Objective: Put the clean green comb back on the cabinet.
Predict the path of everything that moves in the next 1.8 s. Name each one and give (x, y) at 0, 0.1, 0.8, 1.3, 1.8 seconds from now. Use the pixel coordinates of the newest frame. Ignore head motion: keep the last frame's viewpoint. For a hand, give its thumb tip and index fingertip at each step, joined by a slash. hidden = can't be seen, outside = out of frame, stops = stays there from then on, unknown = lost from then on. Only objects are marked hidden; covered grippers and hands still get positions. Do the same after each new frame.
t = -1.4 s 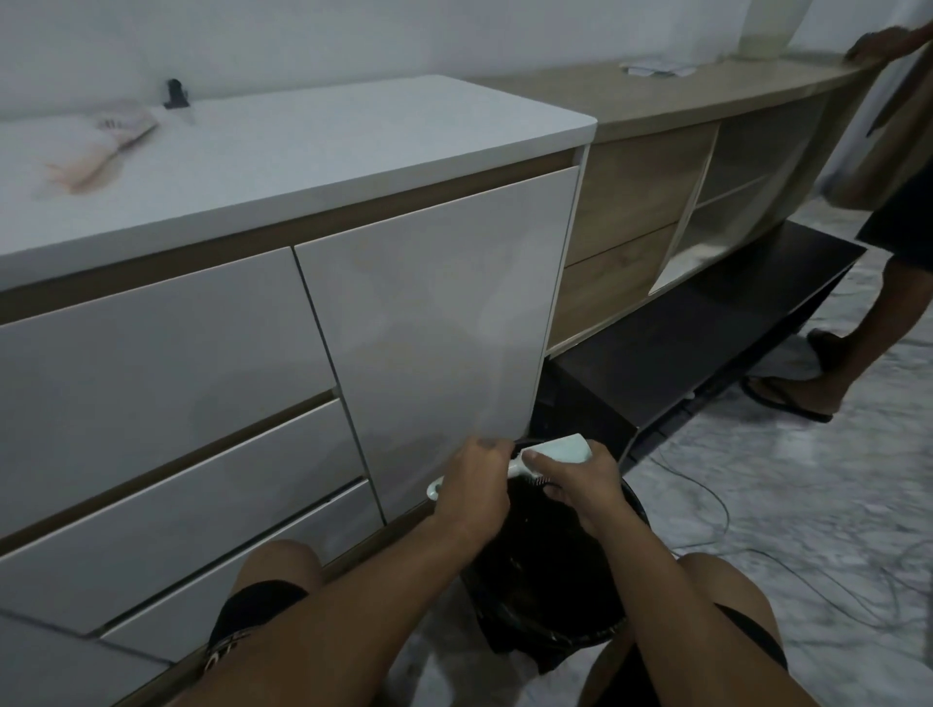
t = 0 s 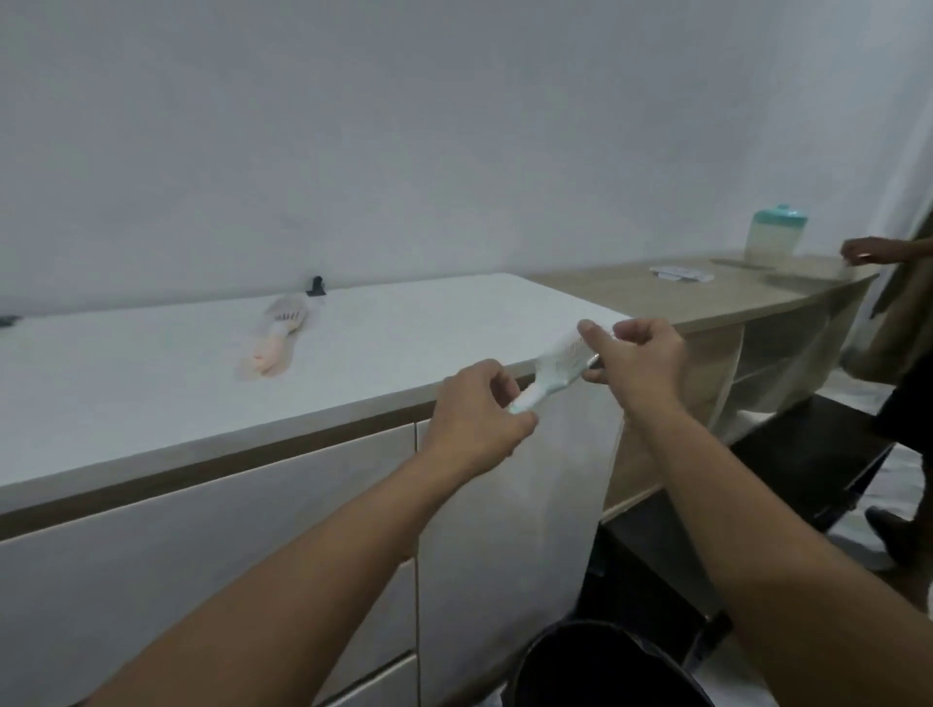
pale green comb: (542, 385) (517, 351) (388, 324) (377, 328) (366, 320)
left hand: (531, 417)/(516, 403) (512, 379)/(496, 371) (394, 348)/(386, 330) (382, 334)/(381, 317) (385, 341)/(367, 321)
right hand: (583, 321)/(610, 333) (551, 288)/(576, 299) (400, 303)/(407, 292) (403, 304)/(406, 316) (403, 317)/(394, 301)

